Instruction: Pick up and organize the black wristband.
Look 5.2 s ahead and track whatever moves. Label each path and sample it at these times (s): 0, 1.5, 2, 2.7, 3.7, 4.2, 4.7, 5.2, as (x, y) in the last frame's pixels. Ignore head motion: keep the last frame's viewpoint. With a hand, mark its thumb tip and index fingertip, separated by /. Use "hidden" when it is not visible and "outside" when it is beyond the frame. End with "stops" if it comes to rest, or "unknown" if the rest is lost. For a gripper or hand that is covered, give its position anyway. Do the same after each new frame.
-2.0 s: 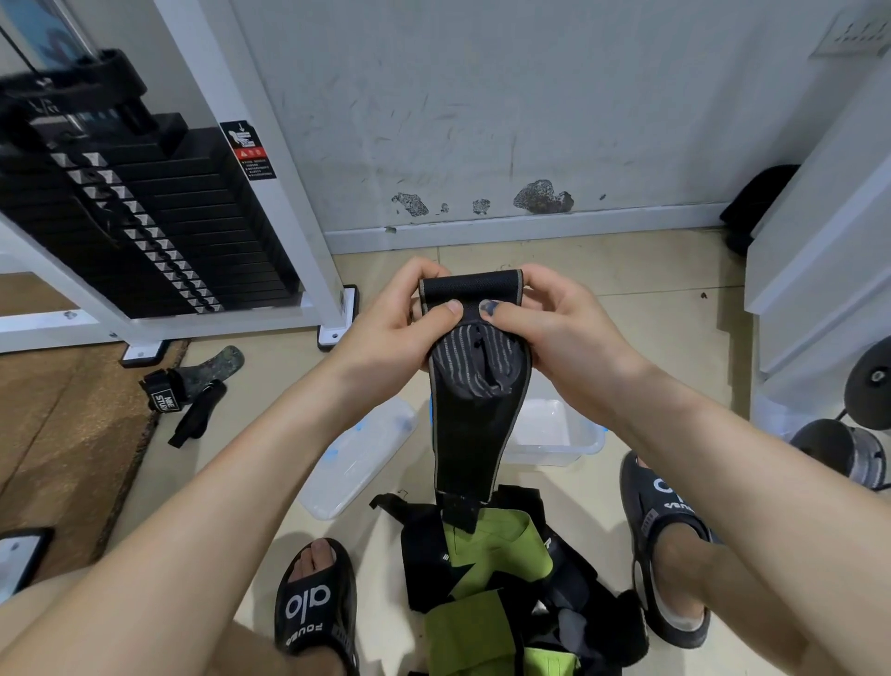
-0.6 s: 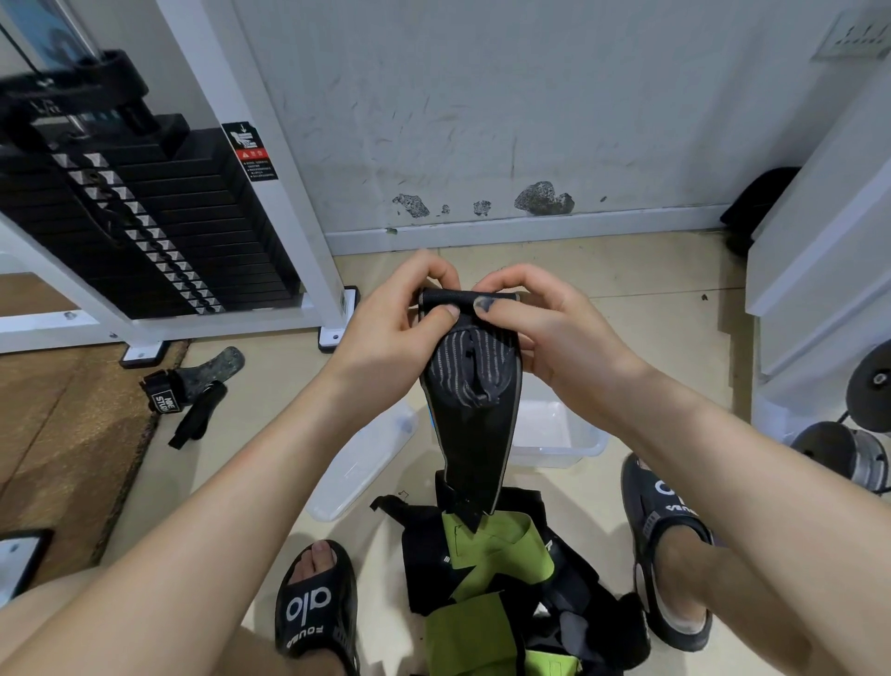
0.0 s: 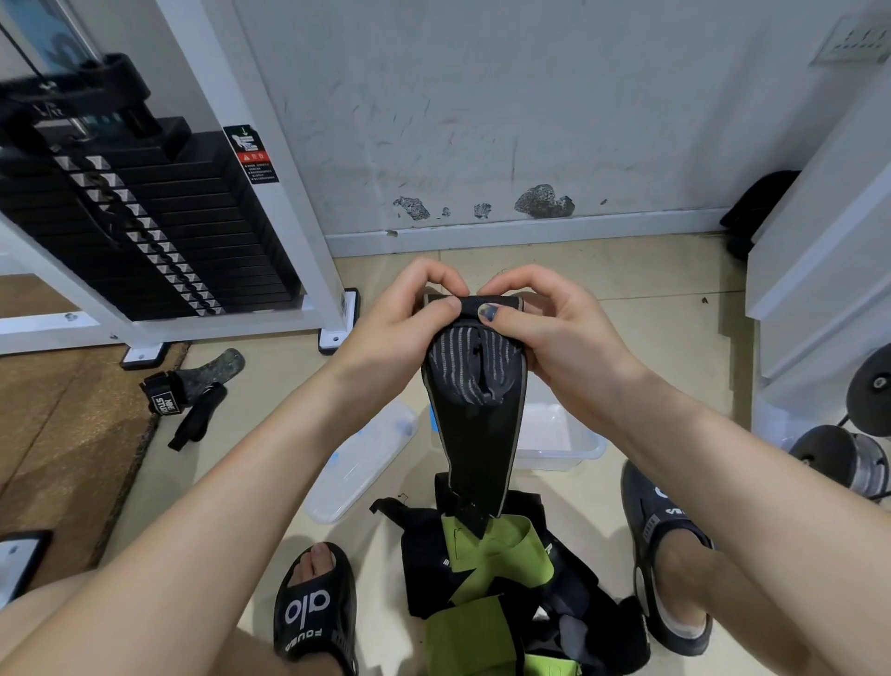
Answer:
black wristband with grey edging: (476, 390) (466, 376) (481, 366) (484, 357) (469, 353) (490, 377) (479, 377) (482, 367)
left hand: (460, 300)/(466, 299) (456, 310)/(464, 294) (465, 294)/(464, 297) (465, 288)/(468, 300) (461, 295)/(455, 309) (478, 325)/(478, 318) (464, 321)/(467, 305) (458, 327)/(456, 286)
right hand: (482, 315)/(481, 300) (481, 311)/(472, 304) (485, 322)/(484, 296) (487, 318)/(482, 290) (481, 342)/(484, 293) (502, 273)/(483, 297) (488, 275)/(466, 303) (489, 298)/(478, 292)

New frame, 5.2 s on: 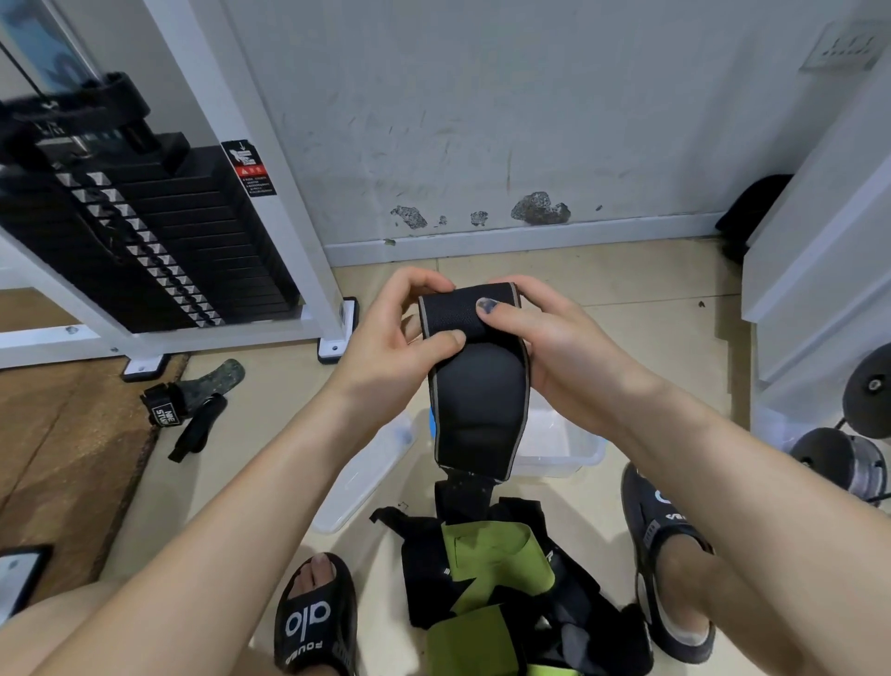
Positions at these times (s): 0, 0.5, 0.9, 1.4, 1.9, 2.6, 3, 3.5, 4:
black wristband with grey edging: (476, 376) (458, 377) (472, 349) (462, 382) (454, 374) (457, 357) (469, 359) (463, 359) (440, 324)
left hand: (452, 337)/(450, 297) (453, 321)/(456, 299) (453, 293)/(461, 308) (452, 321)/(458, 287) (450, 318)/(452, 295) (450, 317)/(446, 295) (465, 298)/(462, 321) (460, 312)/(471, 331) (438, 315)/(410, 292)
right hand: (482, 308)/(471, 302) (472, 316)/(467, 296) (478, 330)/(476, 292) (473, 318)/(475, 297) (475, 305)/(464, 300) (471, 309)/(464, 291) (469, 335)/(469, 298) (467, 350)/(472, 301) (473, 373)/(483, 339)

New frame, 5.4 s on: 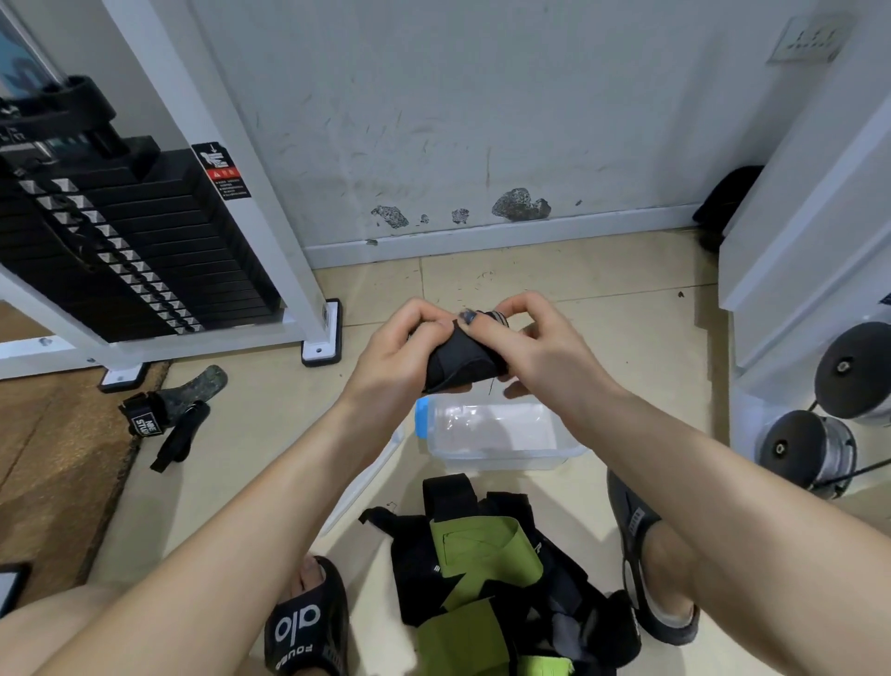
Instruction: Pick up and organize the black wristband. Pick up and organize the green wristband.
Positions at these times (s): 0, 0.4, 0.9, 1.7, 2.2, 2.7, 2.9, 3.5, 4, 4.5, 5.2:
black wristband with grey edging: (462, 357) (590, 419) (614, 422) (578, 427) (587, 436) stops
green wristband: (484, 552) (484, 552) (484, 552) (484, 552) (507, 554) (481, 549) (476, 554) (499, 480) (525, 497) (480, 462) (456, 419)
green wristband: (464, 640) (464, 640) (464, 640) (464, 640) (464, 640) (464, 640) (464, 640) (519, 638) outside outside outside
tangle of black straps and braces: (526, 592) (526, 592) (526, 592) (526, 592) (526, 592) (526, 592) (524, 587) (514, 564) (504, 593) (509, 600) (493, 590)
left hand: (441, 326)/(453, 340) (579, 382)/(593, 393) (592, 390)/(584, 406) (497, 408)/(512, 396) (504, 519)/(502, 508) (451, 511)/(461, 496) (443, 514)/(446, 508) (464, 414)/(467, 434) (485, 413)/(498, 447) (458, 398)/(476, 423) (402, 368)/(435, 375)
right hand: (464, 315)/(489, 325) (603, 360)/(598, 405) (617, 406)/(611, 411) (591, 437)/(587, 424) (565, 477)/(567, 465) (484, 645)/(506, 589) (507, 641)/(498, 626) (572, 568)/(542, 491) (608, 600)/(590, 586) (559, 603)/(553, 574) (462, 535)/(463, 529)

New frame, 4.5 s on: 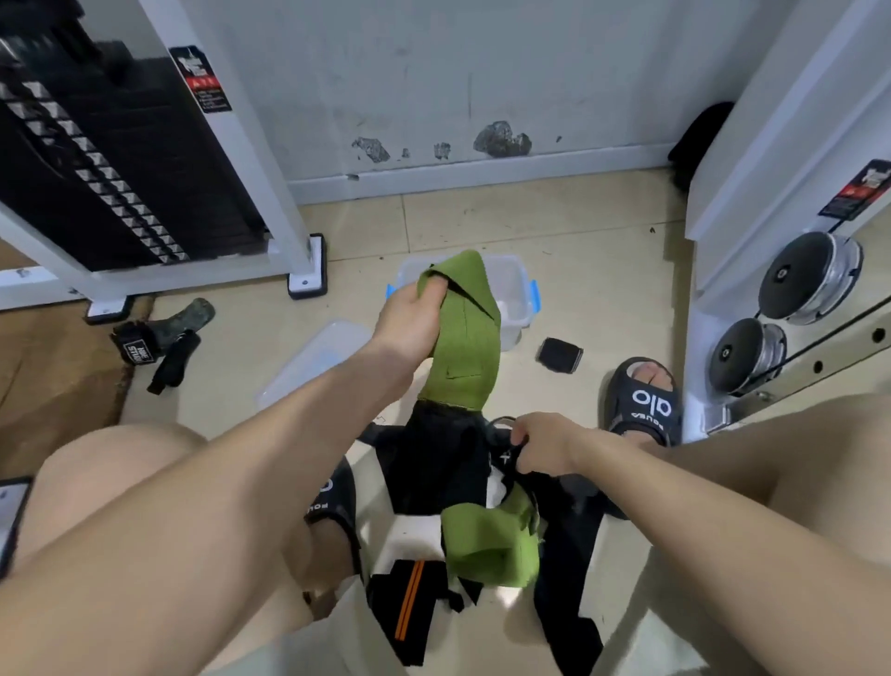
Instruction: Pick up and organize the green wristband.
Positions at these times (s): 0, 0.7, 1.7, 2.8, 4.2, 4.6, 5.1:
green wristband: (462, 332) (441, 304) (382, 328) (413, 308) (479, 403) (471, 376) (487, 340)
green wristband: (491, 541) (491, 541) (491, 541) (494, 512) (552, 437) (566, 410) (599, 348)
tangle of black straps and braces: (487, 474) (473, 460) (475, 463) (474, 455) (479, 485) (469, 470) (476, 467)
left hand: (443, 281)/(459, 307) (392, 260)/(421, 270) (361, 274)/(363, 278) (406, 292)/(411, 301) (500, 428)/(474, 390) (478, 401)/(461, 379) (536, 396)/(514, 373)
right hand: (528, 462)/(525, 446) (446, 409)/(447, 403) (468, 409)/(473, 389) (475, 540)/(452, 500) (512, 407)/(503, 383) (521, 369)/(507, 343) (554, 273)/(550, 246)

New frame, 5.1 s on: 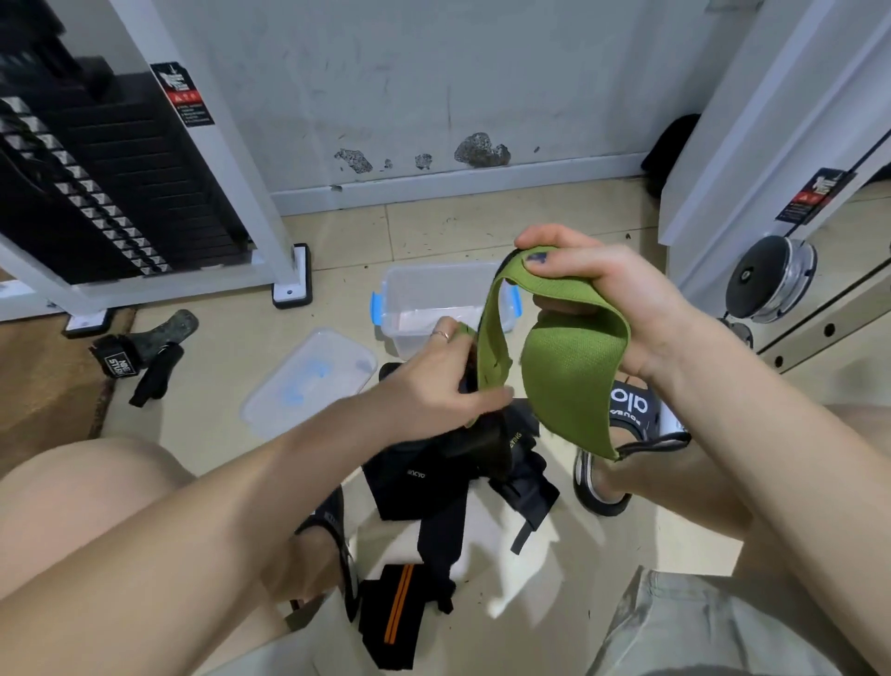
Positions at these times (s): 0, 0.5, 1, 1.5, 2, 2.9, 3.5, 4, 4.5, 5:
green wristband: (466, 342) (423, 332) (378, 324) (359, 330) (388, 354) (413, 355) (404, 319) (390, 305) (416, 301) (401, 234)
green wristband: (560, 342) (503, 358) (451, 348) (427, 317) (424, 307) (474, 300) (486, 227) (455, 198) (476, 201) (499, 184)
tangle of black straps and braces: (459, 467) (443, 451) (428, 466) (456, 462) stops
left hand: (513, 394)/(493, 373) (431, 274)/(447, 299) (415, 262)/(422, 274) (378, 247)/(379, 248) (411, 255)/(419, 274) (422, 303)/(422, 310) (413, 271)/(400, 287) (376, 296)/(388, 261) (358, 253)/(421, 237) (391, 188)/(384, 213)
right hand: (525, 276)/(520, 251) (556, 416)/(510, 380) (495, 307)/(438, 386) (509, 407)/(515, 433) (478, 381)/(449, 374) (466, 278)/(497, 292) (462, 252)/(437, 281) (479, 265)/(434, 226) (467, 215)/(446, 196) (491, 189)/(473, 178)

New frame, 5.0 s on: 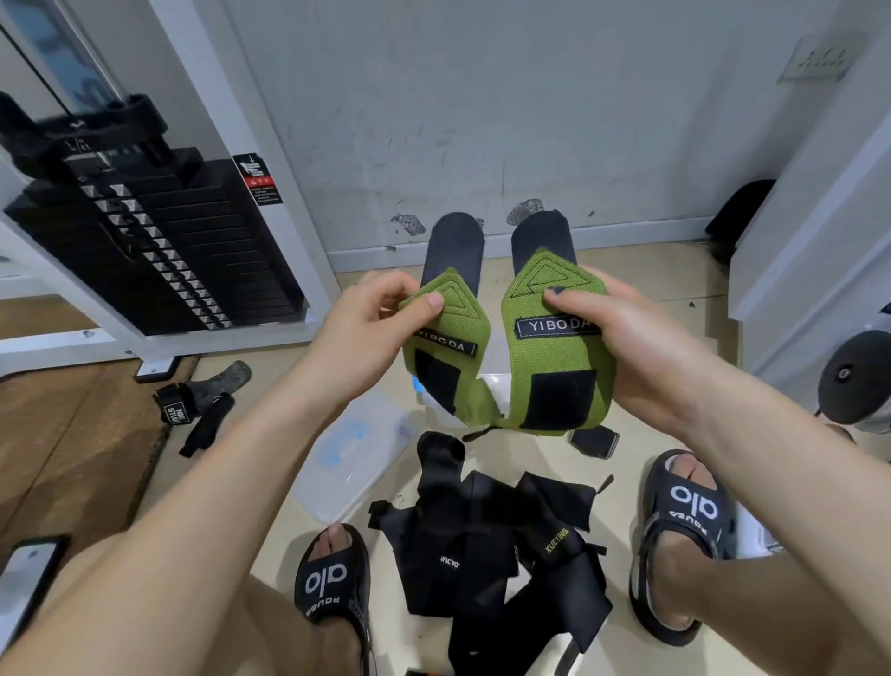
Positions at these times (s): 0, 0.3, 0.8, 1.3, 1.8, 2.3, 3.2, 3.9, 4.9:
green wristband: (445, 342) (433, 351) (426, 321) (428, 322) (442, 343) (437, 335) (457, 280) (437, 280) (418, 284)
green wristband: (557, 348) (540, 357) (505, 416) (499, 395) (500, 383) (495, 399) (488, 398) (471, 391) (459, 372)
left hand: (438, 294)/(429, 320) (420, 266)/(418, 291) (417, 309)/(414, 285) (410, 275)/(423, 257) (451, 304)/(475, 273) (429, 272)/(458, 271) (441, 282)/(446, 268) (414, 278)/(419, 259) (427, 282)/(407, 260)
right hand: (544, 300)/(525, 285) (529, 302)/(504, 301) (482, 350)/(465, 354) (488, 330)/(463, 326) (499, 299)/(471, 296) (478, 325)/(474, 352) (472, 328)/(471, 362) (462, 371)/(482, 377) (460, 376)/(454, 362)

